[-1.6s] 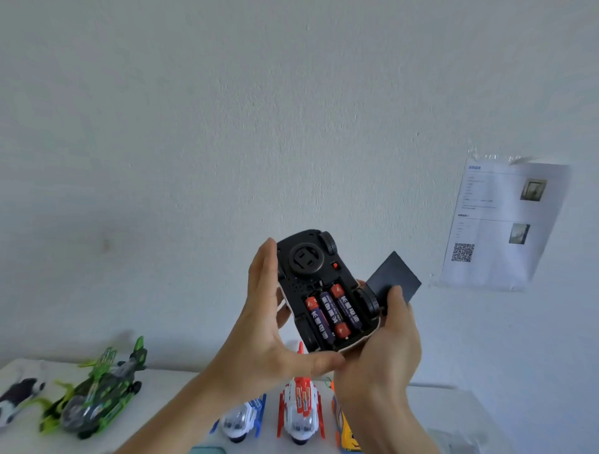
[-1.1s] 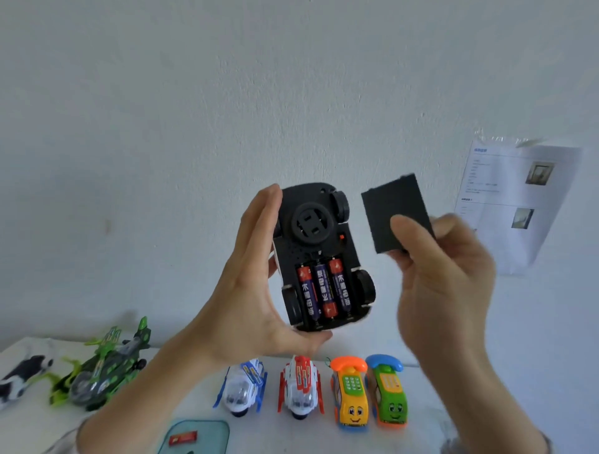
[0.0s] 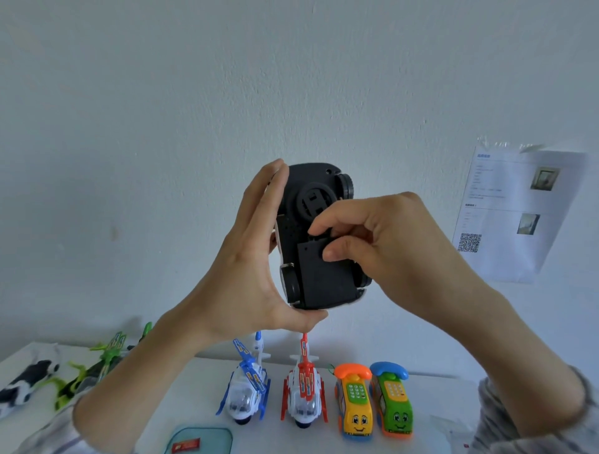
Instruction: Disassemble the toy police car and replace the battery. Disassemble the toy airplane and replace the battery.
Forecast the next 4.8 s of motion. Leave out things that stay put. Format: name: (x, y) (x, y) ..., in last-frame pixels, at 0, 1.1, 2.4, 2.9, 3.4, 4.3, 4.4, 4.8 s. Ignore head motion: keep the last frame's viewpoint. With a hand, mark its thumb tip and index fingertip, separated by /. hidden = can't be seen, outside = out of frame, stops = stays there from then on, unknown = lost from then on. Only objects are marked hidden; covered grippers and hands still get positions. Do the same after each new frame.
white toy police car: (318, 234) (295, 269) (161, 443) (152, 421) (168, 407) (198, 389) stops
black car battery cover: (326, 273) (301, 307) outside (137, 441) (145, 422) hidden hidden hidden
left hand: (328, 314)/(287, 168) (307, 350)/(260, 214) outside/(138, 397) outside/(132, 377) outside/(107, 385) outside outside (111, 407)/(88, 387)
right hand: (324, 247)/(305, 236) (290, 286)/(295, 264) outside (250, 453)/(259, 449) (157, 391)/(145, 394) (156, 410)/(191, 367) (179, 431)/(215, 397) outside

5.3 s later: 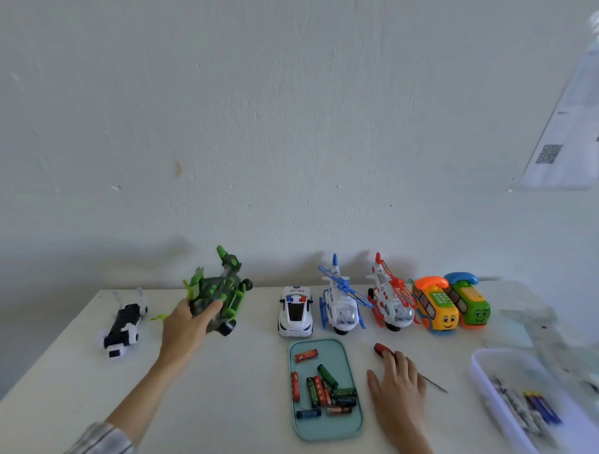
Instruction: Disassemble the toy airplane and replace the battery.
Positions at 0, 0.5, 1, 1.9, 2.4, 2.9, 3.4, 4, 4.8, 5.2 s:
red-handled screwdriver: (388, 354) (393, 371) (550, 351) (561, 375) (563, 375) outside outside (579, 329) (586, 324) (567, 326)
green toy helicopter: (216, 295) (285, 335) (398, 362) (432, 389) (446, 386) stops
left hand: (223, 301)/(209, 311) (259, 323)/(277, 337) (360, 349)/(387, 372) (412, 370)/(407, 387) (453, 369)/(418, 346) (454, 383)/(442, 367) (454, 389)/(442, 369) (458, 390)/(442, 369) (463, 384)/(442, 369) (463, 386)/(441, 370)
right hand: (368, 379)/(384, 361) (372, 405)/(378, 387) (458, 344)/(440, 333) (461, 372)/(462, 379) (462, 370)/(463, 380) (547, 301)/(530, 323) (491, 324)/(512, 307) (483, 325)/(487, 307) (475, 330)/(493, 305) (477, 323)/(503, 304)

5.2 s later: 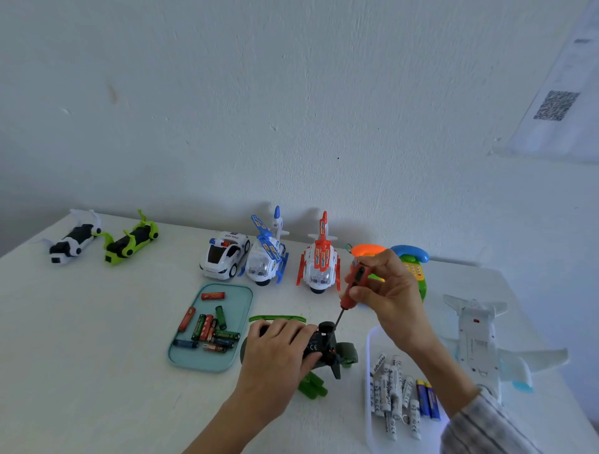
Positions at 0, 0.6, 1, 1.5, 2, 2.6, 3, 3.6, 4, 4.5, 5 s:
red-handled screwdriver: (349, 298) (351, 295) (339, 295) (344, 293) (344, 295) (329, 300) (344, 302) (345, 296) (341, 298) (349, 301) (353, 300)
right hand: (349, 292)/(359, 272) (356, 271)/(366, 269) (343, 273)/(345, 267) (337, 267)/(352, 266) (340, 270)/(354, 265) (328, 281)/(322, 269) (350, 280)/(348, 269) (349, 270)/(350, 262) (347, 269)/(349, 266) (347, 281)/(366, 274) (357, 279)/(370, 271)

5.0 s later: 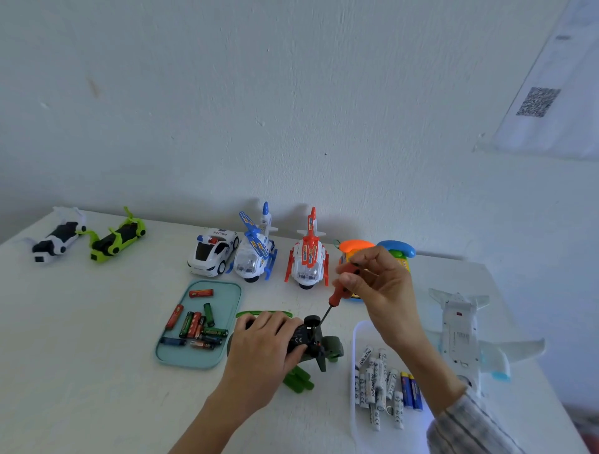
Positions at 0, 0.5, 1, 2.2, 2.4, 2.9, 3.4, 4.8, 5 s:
red-handled screwdriver: (336, 297) (332, 292) (316, 292) (324, 290) (327, 288) (336, 275) (323, 276) (335, 283) (334, 283)
right hand: (340, 276)/(353, 268) (336, 272)/(337, 263) (307, 268)/(312, 261) (312, 269)/(325, 261) (332, 266)/(327, 258) (323, 272)/(331, 249) (307, 277)/(313, 255) (319, 284)/(326, 260) (319, 286)/(326, 262)

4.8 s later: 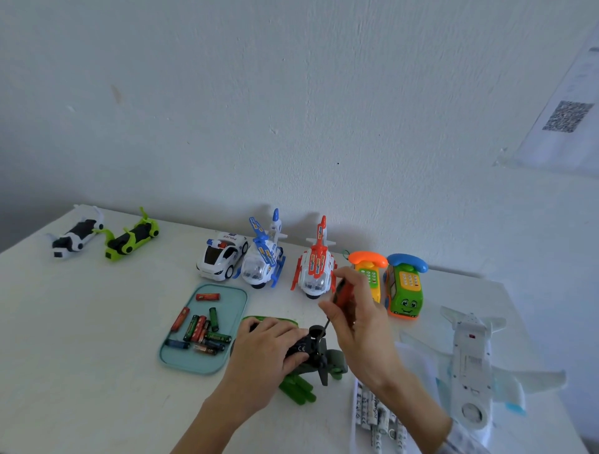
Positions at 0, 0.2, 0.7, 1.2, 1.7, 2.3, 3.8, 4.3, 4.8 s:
red-handled screwdriver: (339, 300) (338, 300) (334, 302) (326, 296) (328, 295) (325, 294) (323, 302) (327, 305) (346, 296)
right hand: (323, 299)/(331, 276) (322, 302)/(330, 277) (323, 283)/(342, 273) (321, 272)/(332, 266) (331, 270)/(334, 260) (324, 272)/(330, 264) (322, 282)/(328, 274) (321, 280)/(338, 282) (333, 293)/(347, 272)

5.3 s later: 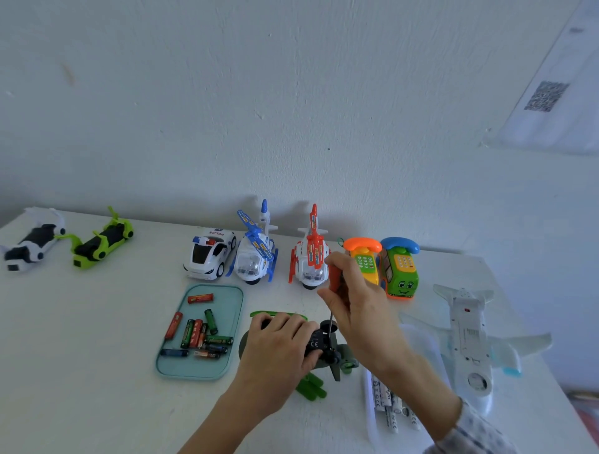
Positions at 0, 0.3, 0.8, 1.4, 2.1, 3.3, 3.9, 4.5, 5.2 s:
red-handled screwdriver: (334, 287) (334, 288) (393, 318) (396, 323) (362, 304) (318, 348) (418, 349) (297, 295) (272, 285)
green toy helicopter: (307, 347) (307, 348) (307, 347) (301, 349) (298, 352) (291, 354) (295, 361) stops
green AA battery: hidden hidden hidden (305, 337) (303, 337) (301, 337) (404, 378) (403, 371) hidden
left hand: (319, 349)/(313, 332) (319, 349)/(313, 333) (319, 358)/(316, 335) (303, 354)/(285, 294) (300, 358)/(291, 295) (300, 366)/(299, 314) (302, 369)/(295, 322) (301, 369)/(285, 336) (299, 372)/(296, 333)
right hand: (318, 288)/(321, 263) (318, 288)/(323, 265) (384, 309)/(403, 303) (387, 311)/(412, 301) (350, 298)/(369, 287) (314, 346)/(323, 336) (406, 351)/(420, 364) (283, 288)/(290, 287) (257, 282)/(264, 273)

